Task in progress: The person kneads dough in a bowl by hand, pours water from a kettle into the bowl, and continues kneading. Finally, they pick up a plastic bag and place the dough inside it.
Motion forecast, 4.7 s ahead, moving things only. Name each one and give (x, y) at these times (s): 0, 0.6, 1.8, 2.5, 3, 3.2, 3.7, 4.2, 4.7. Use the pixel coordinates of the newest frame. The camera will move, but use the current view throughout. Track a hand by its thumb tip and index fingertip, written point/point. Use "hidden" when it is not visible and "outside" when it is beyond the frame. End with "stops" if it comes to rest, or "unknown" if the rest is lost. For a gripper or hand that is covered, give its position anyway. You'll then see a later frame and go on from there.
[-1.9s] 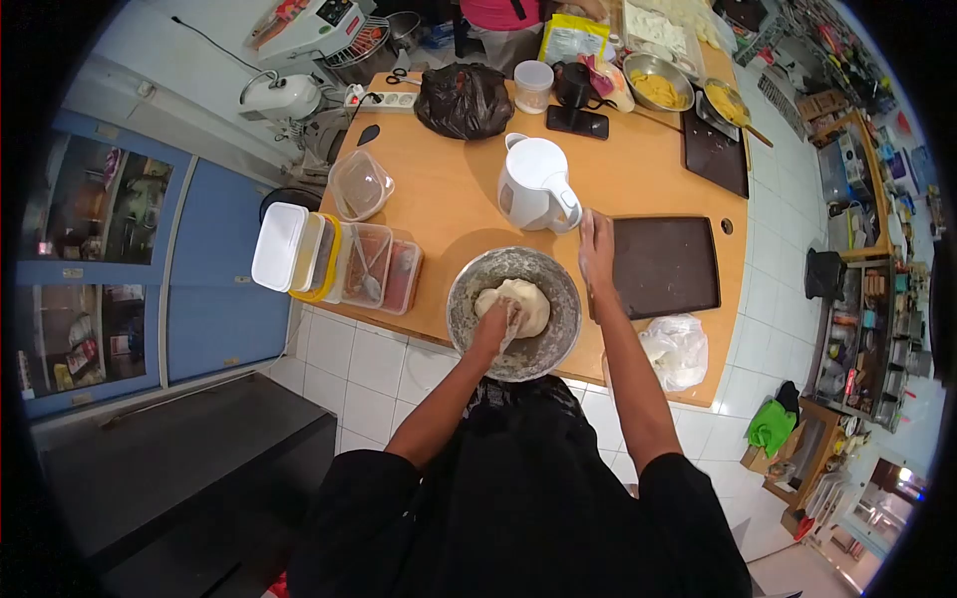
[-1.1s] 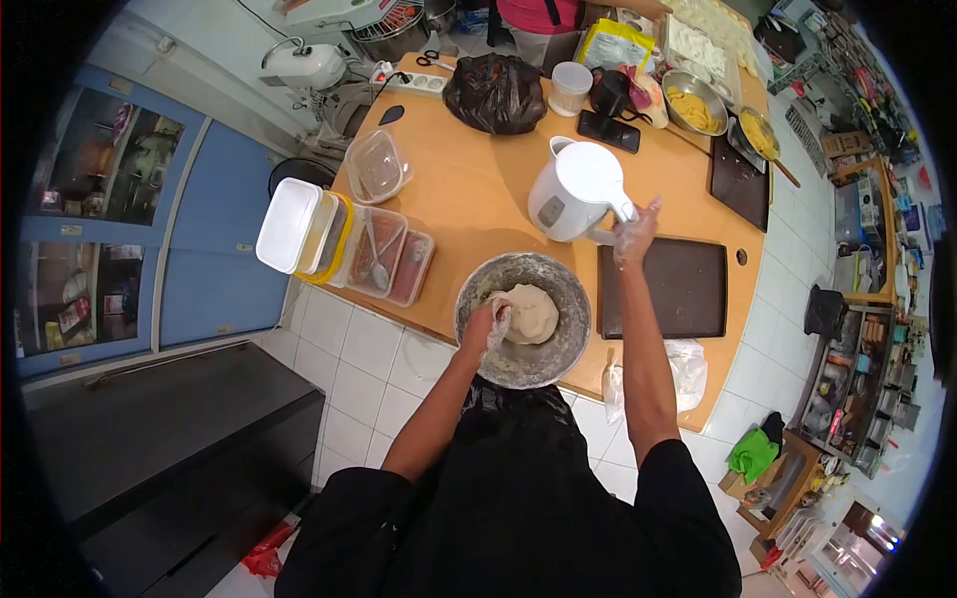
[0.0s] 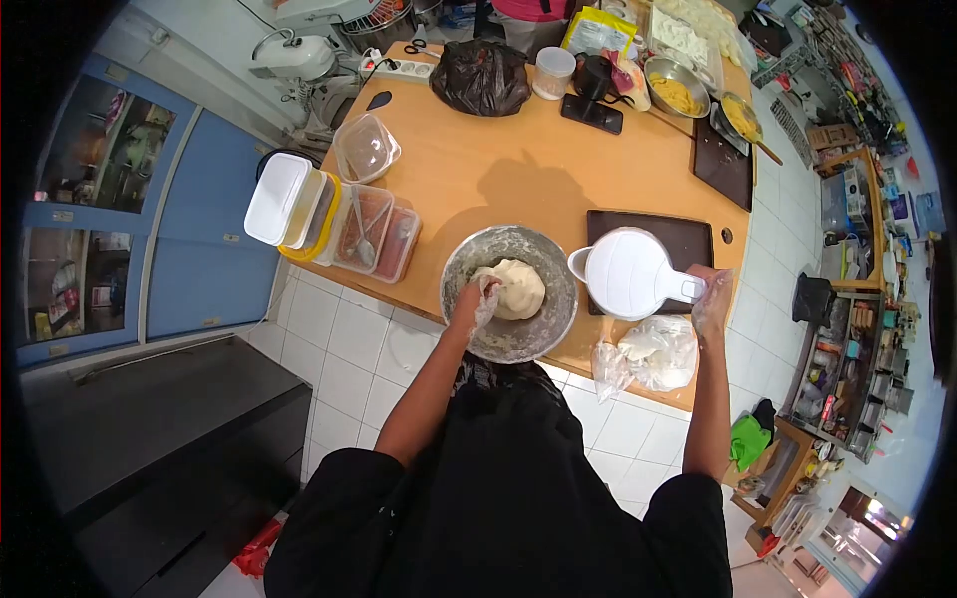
white electric kettle: (630, 274) (606, 292) (589, 290) (588, 290) stops
right hand: (719, 271)/(704, 280) (678, 278)/(657, 296) (617, 280)/(631, 296) (607, 284)/(620, 293) (604, 285)/(619, 292) (603, 286)/(617, 291) (600, 288)/(614, 291) (592, 283)/(610, 293) (592, 283)/(612, 295)

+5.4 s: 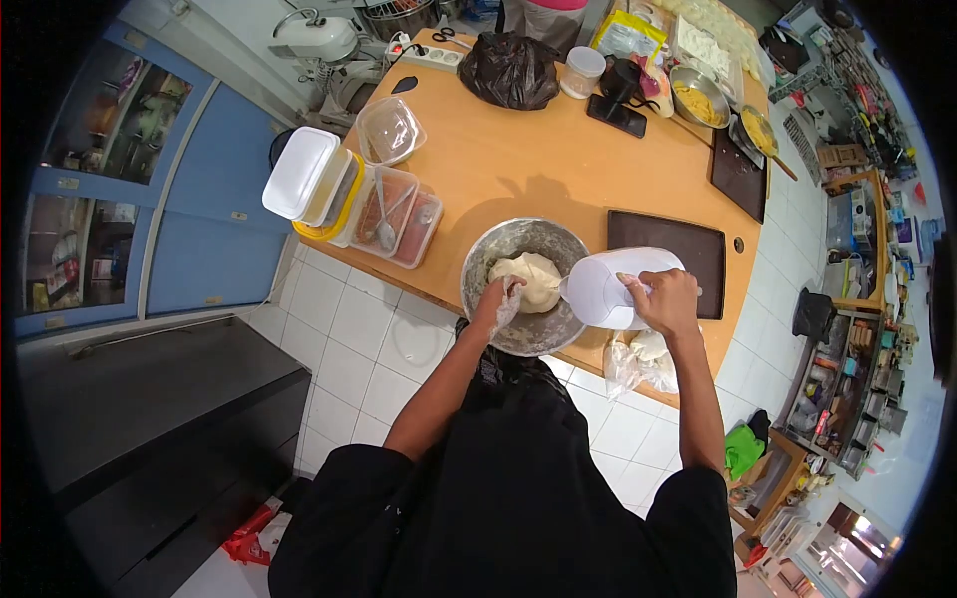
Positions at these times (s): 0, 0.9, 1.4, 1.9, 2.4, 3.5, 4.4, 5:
white electric kettle: (619, 289) (642, 227) (595, 158) (575, 163) stops
metal mixing bowl: (528, 287) (528, 287) (528, 287) (528, 287) (528, 287) (531, 280) (529, 274) (533, 267)
left hand: (518, 287)/(522, 282) (501, 276)/(499, 261) (500, 274)/(494, 257) (503, 277)/(495, 258) (506, 279)/(492, 263) (520, 241)/(517, 246) (543, 326)/(542, 323) (532, 314)/(536, 308)
right hand: (626, 276)/(642, 290) (730, 218)/(696, 238) (681, 164)/(643, 184) (655, 170)/(620, 188) (642, 175)/(610, 192) (597, 267)/(595, 260) (596, 259)/(595, 255) (601, 269)/(601, 270)

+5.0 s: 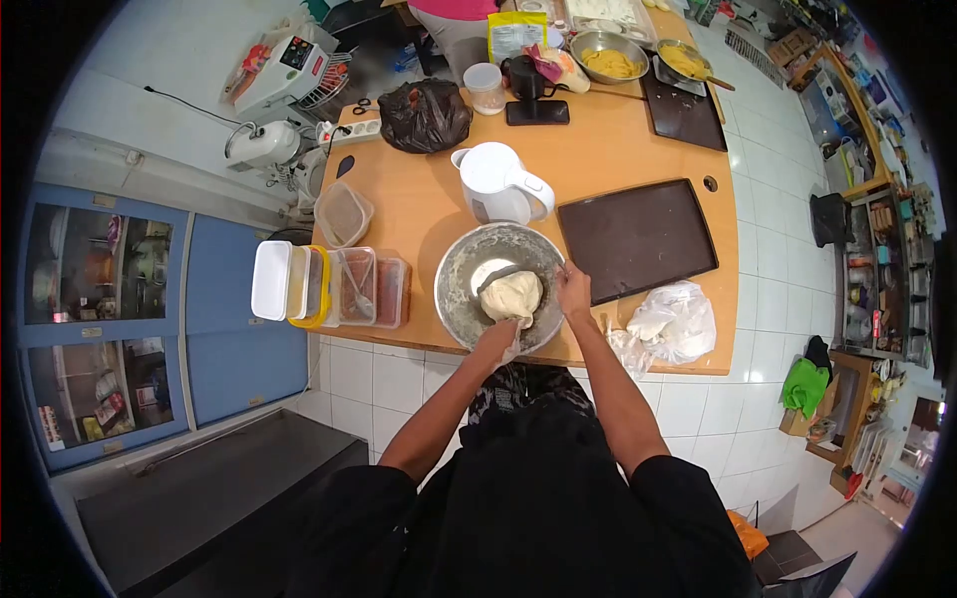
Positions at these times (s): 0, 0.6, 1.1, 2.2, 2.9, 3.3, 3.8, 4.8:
lump of dough: (511, 296) (517, 314) (514, 315) (510, 326) (498, 335) (498, 331) (512, 321) (519, 317)
metal mixing bowl: (501, 290) (504, 317) (498, 315) (495, 326) (503, 315) (504, 314) (504, 314) (507, 304)
left hand: (515, 334)/(518, 326) (518, 336)/(518, 322) (538, 353)/(538, 351) (525, 295)/(523, 294) (486, 356)/(494, 346) (498, 326)/(500, 312) (517, 315)/(518, 303) (519, 310)/(521, 305)
right hand: (560, 269)/(561, 270) (554, 288)/(554, 275) (551, 287)/(550, 279) (543, 290)/(541, 283) (554, 283)/(556, 277) (555, 279)/(557, 276) (556, 283)/(556, 277) (564, 287)/(564, 277)

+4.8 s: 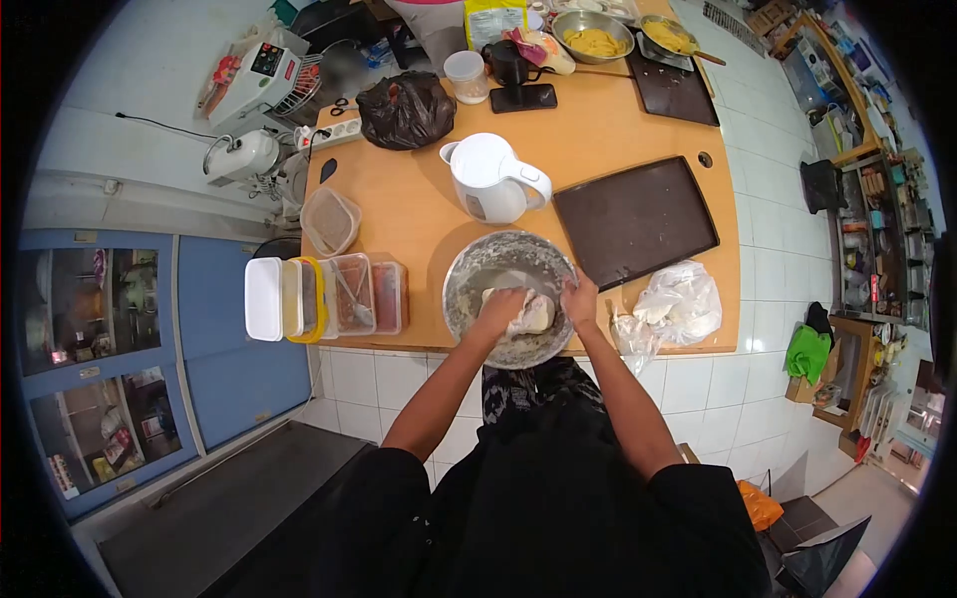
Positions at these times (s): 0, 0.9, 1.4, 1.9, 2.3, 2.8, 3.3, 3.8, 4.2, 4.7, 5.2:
lump of dough: (523, 311) (518, 315) (520, 296) (523, 303) (526, 312) (511, 311) (519, 287) (522, 296) (510, 315) (504, 304) (512, 296)
left hand: (523, 304)/(524, 298) (522, 302)/(517, 295) (525, 269)/(520, 268) (532, 288)/(526, 283) (516, 307)/(525, 288) (542, 303)/(534, 284) (525, 266)/(522, 254) (526, 283)/(523, 275) (528, 303)/(523, 298) (535, 292)/(531, 282) (534, 271)/(531, 269)

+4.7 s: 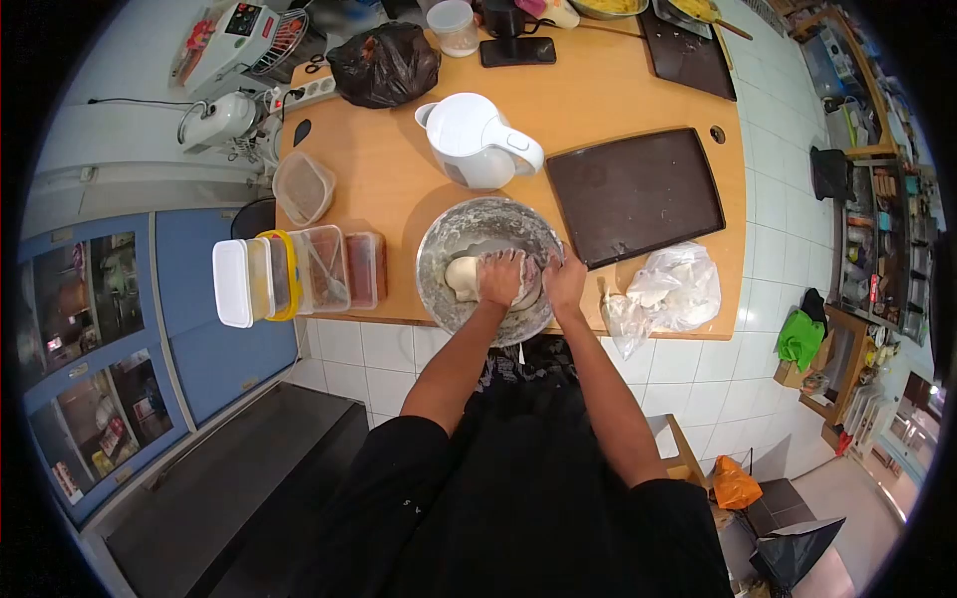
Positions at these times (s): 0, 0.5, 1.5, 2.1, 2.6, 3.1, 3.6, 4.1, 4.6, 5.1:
lump of dough: (487, 278) (496, 271) (481, 270) (500, 267) (504, 292) (502, 290) (501, 273) (500, 260) (502, 286) (506, 288)
left hand: (521, 266)/(518, 255) (521, 244)/(518, 241) (527, 258)/(520, 244) (489, 241)/(472, 240) (505, 288)/(506, 282) (495, 272)/(492, 262) (514, 253)/(500, 239) (489, 235)/(484, 219) (494, 284)/(487, 260) (504, 278)/(503, 264)

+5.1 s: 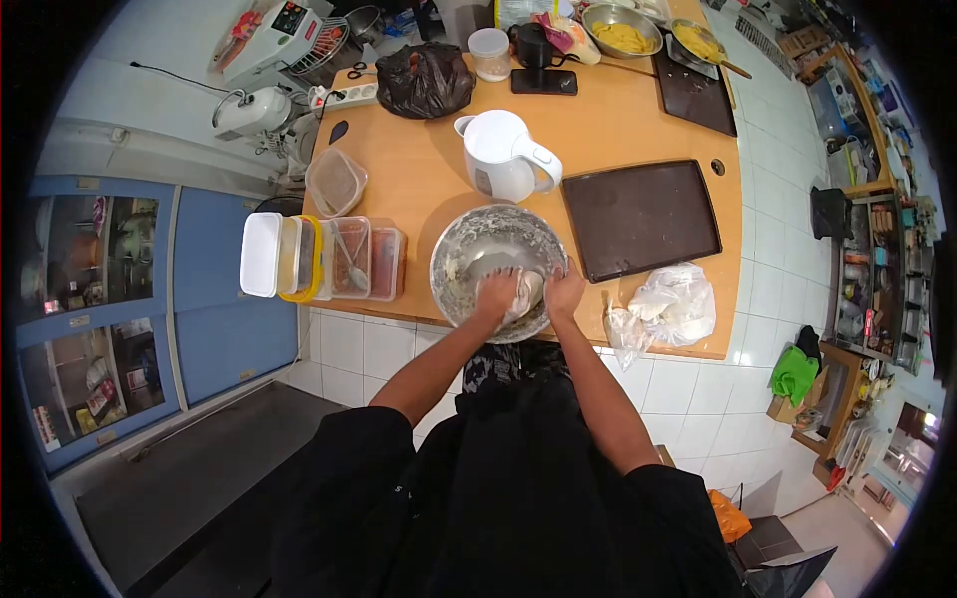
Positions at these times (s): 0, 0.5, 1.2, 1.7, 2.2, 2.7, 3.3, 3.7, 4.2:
lump of dough: (517, 293) (507, 274) (516, 287) (501, 293) (491, 261) (490, 264) (483, 283) (508, 279) (509, 281)
left hand: (516, 284)/(516, 271) (520, 259)/(515, 247) (517, 277)/(508, 276) (521, 291)/(522, 275) (531, 257)/(521, 238) (504, 232)/(498, 219) (463, 284)/(462, 283) (484, 263)/(483, 260) (510, 253)/(509, 247)

